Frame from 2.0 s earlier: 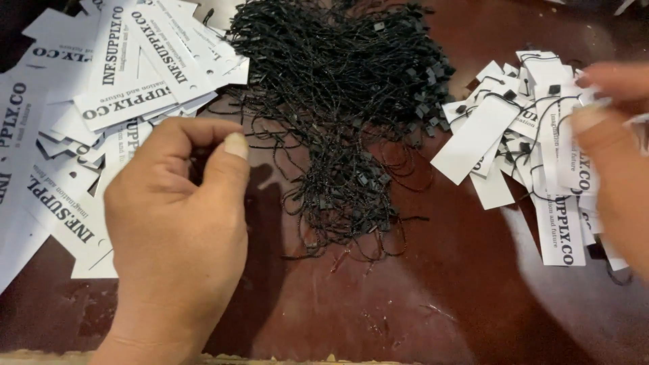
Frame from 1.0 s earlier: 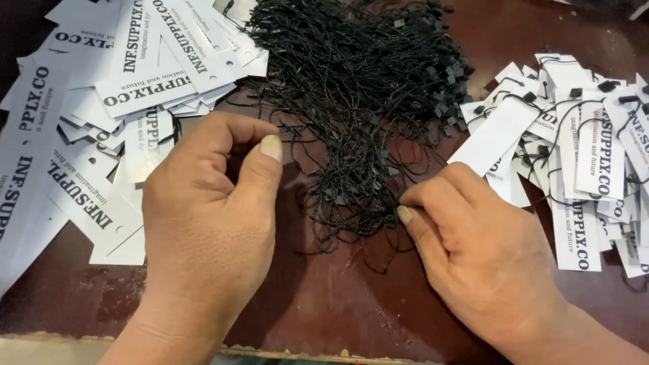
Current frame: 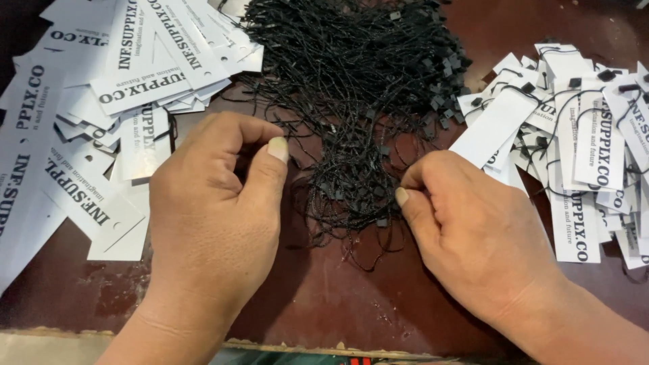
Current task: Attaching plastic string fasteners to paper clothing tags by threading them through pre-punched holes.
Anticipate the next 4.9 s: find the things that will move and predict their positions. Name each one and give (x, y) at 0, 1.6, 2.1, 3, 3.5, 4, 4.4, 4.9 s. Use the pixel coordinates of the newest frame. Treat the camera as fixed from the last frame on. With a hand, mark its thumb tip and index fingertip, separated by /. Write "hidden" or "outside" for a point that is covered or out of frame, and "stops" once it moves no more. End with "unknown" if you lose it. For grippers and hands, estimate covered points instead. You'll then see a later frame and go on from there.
white INF.SUPPLY.CO paper tag: (177, 35) (177, 35) (177, 35) (177, 35) (177, 35) (192, 48) (222, 55) (447, 236)
black string fastener: hidden hidden (470, 184) (388, 195) (388, 201) (387, 203) (396, 194) (457, 164)
left hand: (271, 146)/(280, 147) (366, 98)/(361, 112) (461, 189)/(461, 169) (247, 118)/(227, 86) (192, 79)/(174, 91) (173, 86)/(220, 62) (243, 78)/(251, 31) (453, 213)/(464, 159)
right hand: (407, 192)/(417, 199) (645, 215)/(616, 189) (500, 124)/(430, 134) (393, 200)/(388, 205) (393, 208)/(389, 212) (396, 205)/(389, 214) (406, 197)/(399, 197) (462, 170)/(475, 166)

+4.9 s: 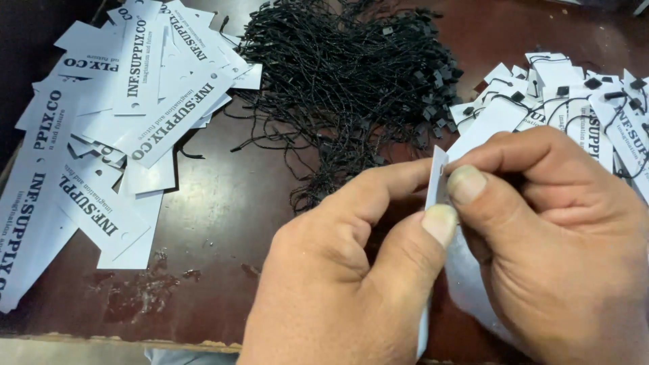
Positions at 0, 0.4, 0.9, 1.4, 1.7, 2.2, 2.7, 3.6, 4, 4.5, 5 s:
white INF.SUPPLY.CO paper tag: (431, 238) (441, 258) (472, 261) (445, 260) (441, 255) (423, 259) (463, 284) (456, 276) (478, 222) (518, 234) (523, 235)
black string fastener: (447, 170) (443, 182) (471, 190) (447, 170) (446, 178) (438, 181) (437, 204) (381, 175) (427, 192) (481, 180) (464, 200)
left hand: (438, 217)/(450, 165) (448, 203)/(450, 161) (459, 217)/(471, 193) (455, 214)/(465, 179) (449, 206)/(466, 176) (433, 211)/(449, 189) (430, 214)/(433, 215) (357, 162)/(352, 165) (279, 122)/(276, 140) (446, 217)/(445, 217) (436, 219)/(447, 235)
right hand: (452, 175)/(464, 172) (442, 184)/(454, 181) (456, 199)/(465, 200) (450, 187)/(451, 193) (456, 184)/(455, 193) (439, 191)/(446, 197) (441, 213)/(439, 221) (448, 199)/(440, 219) (479, 167)/(465, 188) (494, 173)/(460, 169) (484, 168)/(487, 212)

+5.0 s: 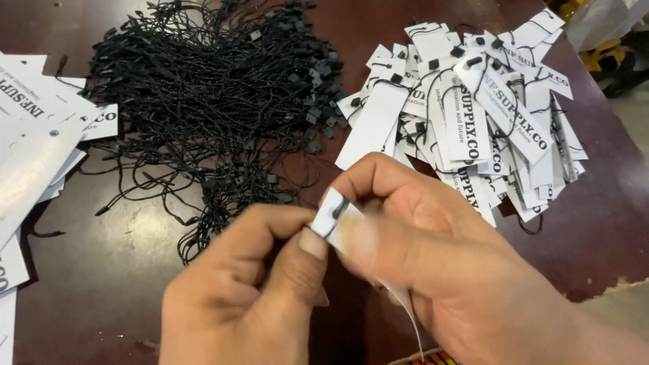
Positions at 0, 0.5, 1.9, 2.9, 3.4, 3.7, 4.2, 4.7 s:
white INF.SUPPLY.CO paper tag: (373, 259) (358, 224) (349, 239) (452, 163) (513, 111) stops
black string fastener: (330, 223) (347, 210) (315, 190) (438, 125) (502, 75) stops
left hand: (326, 237)/(342, 249) (340, 236)/(349, 241) (330, 218)/(327, 241) (284, 231)/(294, 237) (147, 228)/(150, 218) (160, 233)/(162, 220) (164, 234)/(166, 224) (165, 229)/(168, 216)
right hand: (351, 178)/(363, 223) (349, 189)/(313, 198) (316, 231)/(302, 233) (455, 125)/(455, 106) (393, 179)/(373, 158) (312, 219)/(302, 179) (314, 193)/(305, 178) (295, 248)/(279, 232)

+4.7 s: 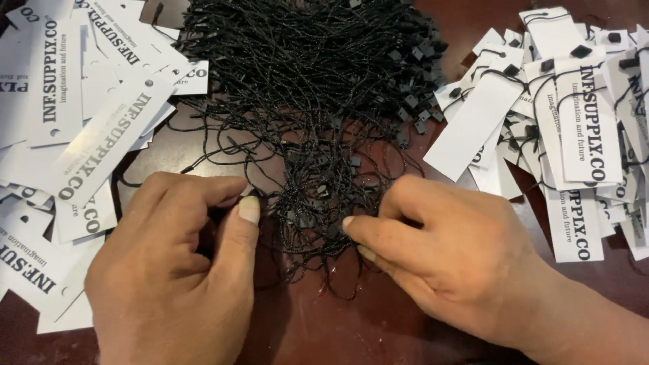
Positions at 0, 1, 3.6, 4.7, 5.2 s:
black string fastener: hidden (359, 237) (443, 230) (460, 239) (397, 229)
left hand: (244, 197)/(248, 184) (243, 199)/(249, 188) (372, 193)/(377, 187) (408, 170)/(408, 154) (404, 160)/(401, 147)
right hand: (366, 238)/(353, 219) (366, 231)/(380, 233) (586, 214)/(550, 226) outside (437, 194)/(431, 213)

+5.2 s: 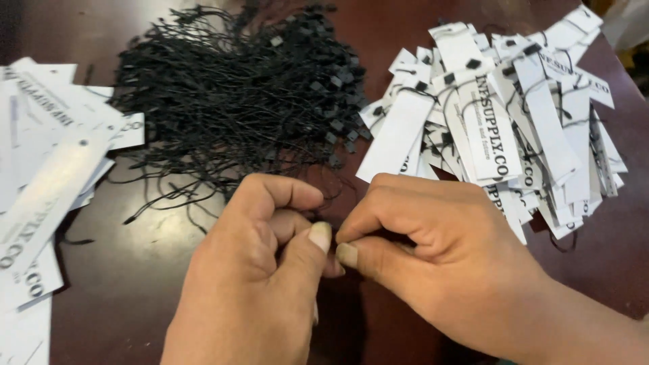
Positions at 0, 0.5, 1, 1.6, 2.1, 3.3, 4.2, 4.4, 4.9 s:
white INF.SUPPLY.CO paper tag: (46, 198) (46, 198) (74, 182) (59, 191) (273, 241) (355, 276) (348, 261) (352, 267) (346, 271)
black string fastener: (335, 241) (343, 221) (340, 223) (340, 224) (360, 215) (373, 196) (371, 217) (370, 202) (386, 202)
left hand: (328, 179)/(325, 166) (138, 234)/(113, 208) (98, 191)/(43, 186) (75, 205)/(19, 231) (154, 152)/(125, 129) (362, 250)/(370, 203) (358, 241)/(368, 199) (356, 259)/(363, 205) (356, 271)/(354, 213)
right hand: (368, 204)/(366, 222) (349, 212)/(354, 223) (346, 219)/(353, 228) (347, 221)/(354, 230) (359, 204)/(361, 217) (379, 198)/(380, 207) (382, 225)/(380, 242) (377, 219)/(380, 244) (380, 203)/(387, 218)

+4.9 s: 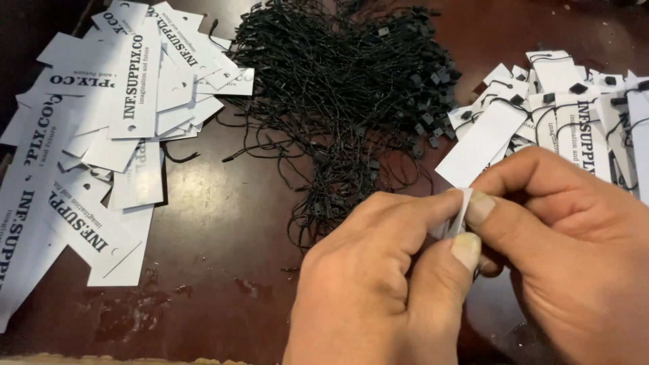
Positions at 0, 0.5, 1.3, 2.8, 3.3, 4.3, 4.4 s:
white INF.SUPPLY.CO paper tag: (454, 238) (464, 234) (433, 267) (409, 227) (398, 246) (454, 210) (452, 215)
black string fastener: (471, 198) (485, 225) (461, 227) (470, 244) (473, 246) (468, 224) (471, 229)
left hand: (468, 239)/(463, 192) (527, 108)/(511, 99) (456, 199)/(468, 162) (389, 205)/(409, 169) (349, 187)/(392, 175) (466, 244)/(461, 173) (469, 242)/(462, 169)
right hand: (464, 198)/(468, 214) (470, 198)/(476, 189) (467, 200)/(478, 198) (517, 146)/(520, 145) (492, 183)/(487, 179) (462, 181)/(465, 183) (464, 180)/(472, 185)

